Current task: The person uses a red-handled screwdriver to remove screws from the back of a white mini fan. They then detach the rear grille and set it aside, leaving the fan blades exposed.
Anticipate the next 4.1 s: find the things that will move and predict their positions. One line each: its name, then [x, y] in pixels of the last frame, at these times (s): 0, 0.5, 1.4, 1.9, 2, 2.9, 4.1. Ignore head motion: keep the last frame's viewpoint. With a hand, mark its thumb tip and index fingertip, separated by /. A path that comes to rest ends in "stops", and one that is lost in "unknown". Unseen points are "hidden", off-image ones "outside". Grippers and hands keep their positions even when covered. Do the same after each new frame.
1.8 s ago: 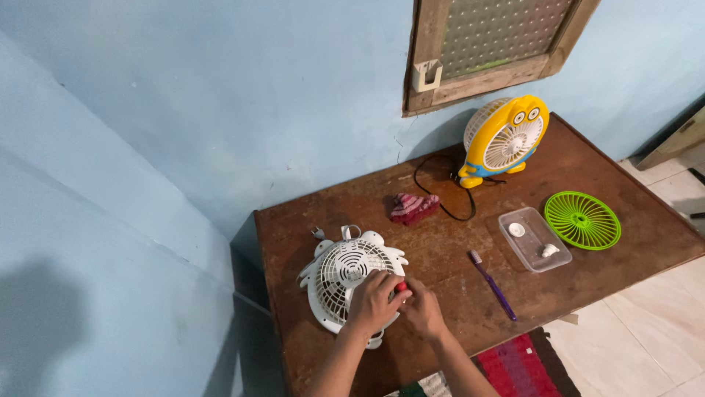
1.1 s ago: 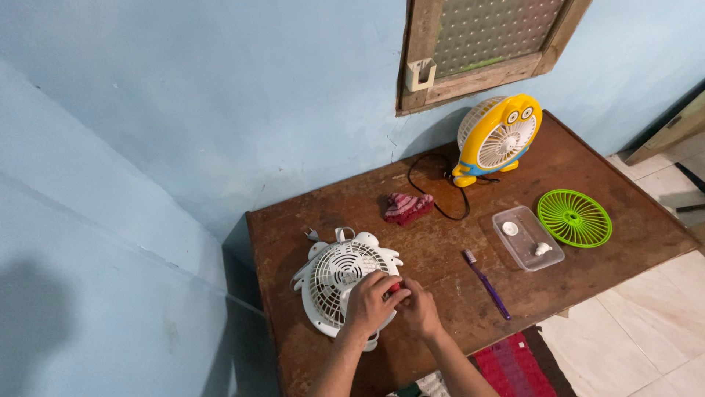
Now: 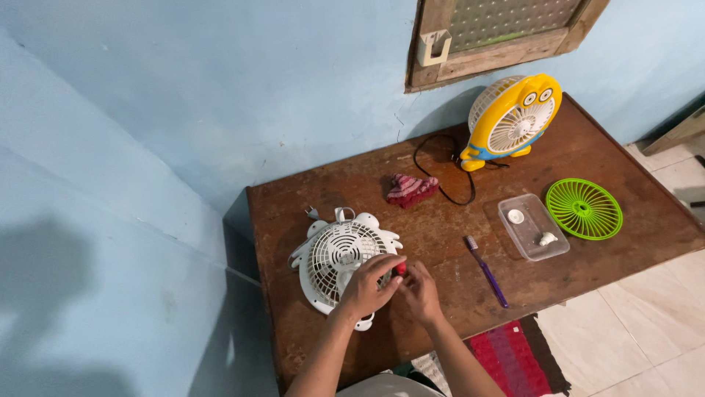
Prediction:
left hand: [400, 280]/[402, 259] [407, 281]/[396, 268] [405, 288]/[405, 269] [404, 287]/[393, 277] [403, 292]/[398, 276] [403, 288]/[390, 278] [374, 281]/[376, 265]

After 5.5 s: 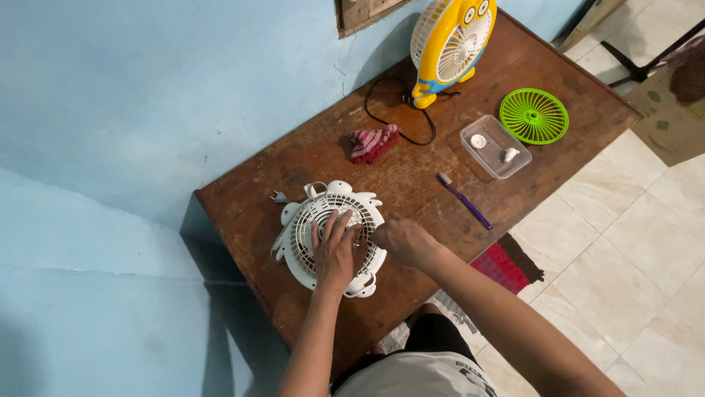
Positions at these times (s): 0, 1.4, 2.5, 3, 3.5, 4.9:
white mini fan: [331, 237] [325, 234] [328, 228] [356, 224] [358, 226] [366, 223]
left hand: [361, 241]/[358, 229] [354, 275]/[348, 268] [317, 282]/[319, 275] [317, 265]/[316, 252] [318, 264]/[313, 250] [397, 243]/[399, 227]
right hand: [387, 245]/[384, 245] [375, 242]/[365, 222] [372, 268]/[343, 252] [372, 262]/[357, 257] [379, 271]/[359, 268] [424, 243]/[422, 226]

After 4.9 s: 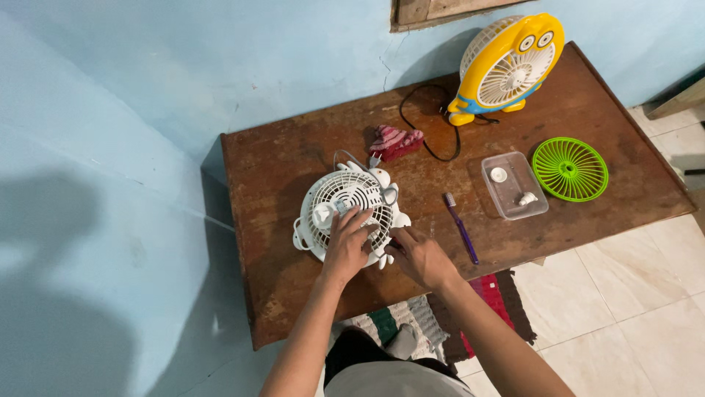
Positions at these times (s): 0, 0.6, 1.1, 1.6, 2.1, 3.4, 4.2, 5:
left hand: [369, 243]/[376, 228] [353, 253]/[367, 233] [365, 246]/[377, 226] [370, 243]/[381, 223] [385, 250]/[396, 240] [396, 255]/[401, 240] [403, 260]/[394, 251] [400, 250]/[395, 239]
right hand: [388, 251]/[392, 235] [380, 249]/[388, 235] [382, 245]/[390, 233] [378, 246]/[382, 234] [386, 252]/[404, 239] [394, 254]/[398, 237] [397, 264]/[394, 259] [396, 260]/[389, 261]

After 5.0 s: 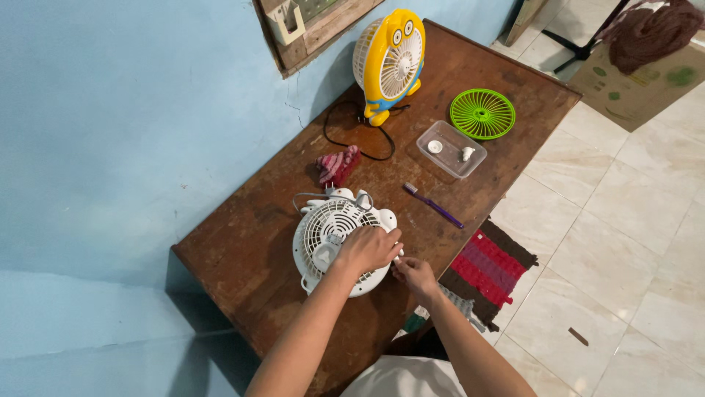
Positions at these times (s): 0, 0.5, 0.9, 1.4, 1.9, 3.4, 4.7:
left hand: [400, 245]/[390, 239] [398, 247]/[397, 243] [394, 253]/[390, 239] [399, 255]/[401, 245] [402, 247]/[392, 236] [392, 259]/[396, 232] [402, 239]/[398, 235]

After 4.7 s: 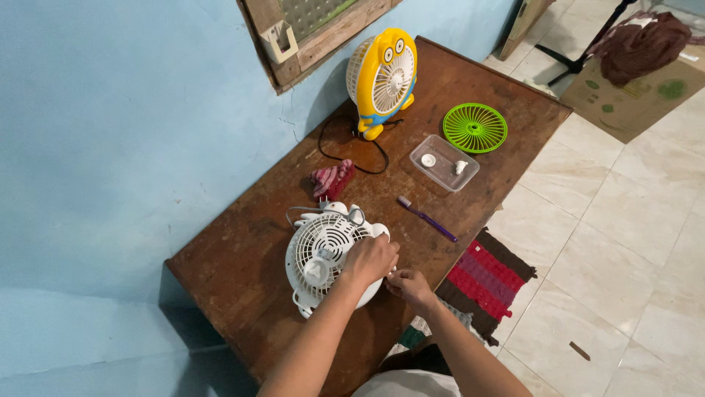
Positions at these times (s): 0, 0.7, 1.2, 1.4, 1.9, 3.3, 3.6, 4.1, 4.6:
left hand: [395, 253]/[392, 249] [391, 255]/[390, 252] [386, 254]/[384, 254] [386, 272]/[390, 250] [402, 250]/[392, 249] [388, 268]/[390, 255] [393, 252]/[390, 248] [397, 256]/[383, 247] [396, 268]/[400, 253]

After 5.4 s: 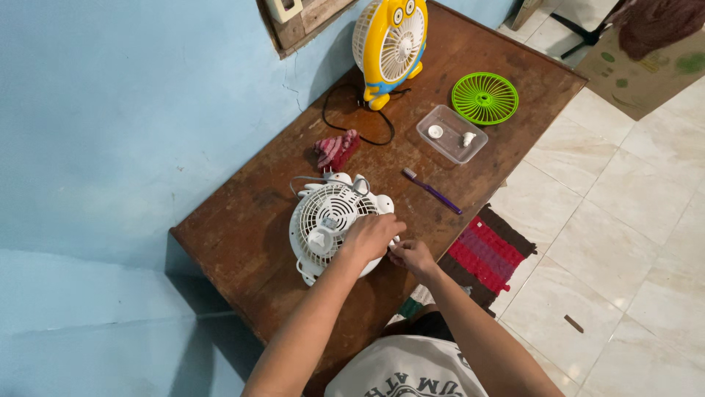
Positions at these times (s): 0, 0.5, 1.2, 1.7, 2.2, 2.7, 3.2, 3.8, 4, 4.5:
red-handled screwdriver: hidden hidden hidden [368, 222] [405, 206] [384, 220] [373, 227] [337, 255] [337, 259] [332, 255]
white mini fan: [338, 228] [338, 228] [338, 228] [338, 228] [338, 228] [338, 228] [326, 231] [304, 231] stops
left hand: [388, 236]/[396, 231] [386, 236]/[393, 233] [396, 243]/[395, 235] [389, 216]/[369, 219] [367, 233]/[373, 236] [379, 261]/[386, 256] [372, 259]/[379, 253] [350, 266]/[354, 263] [346, 269]/[351, 267] [338, 266]/[342, 263]
right hand: [392, 245]/[390, 251] [393, 246]/[389, 250] [392, 248]/[389, 254] [398, 247]/[402, 233] [396, 221]/[404, 209] [376, 234]/[384, 218] [366, 242]/[371, 218] [342, 261]/[340, 250] [339, 258]/[337, 250] [344, 255]/[332, 249]

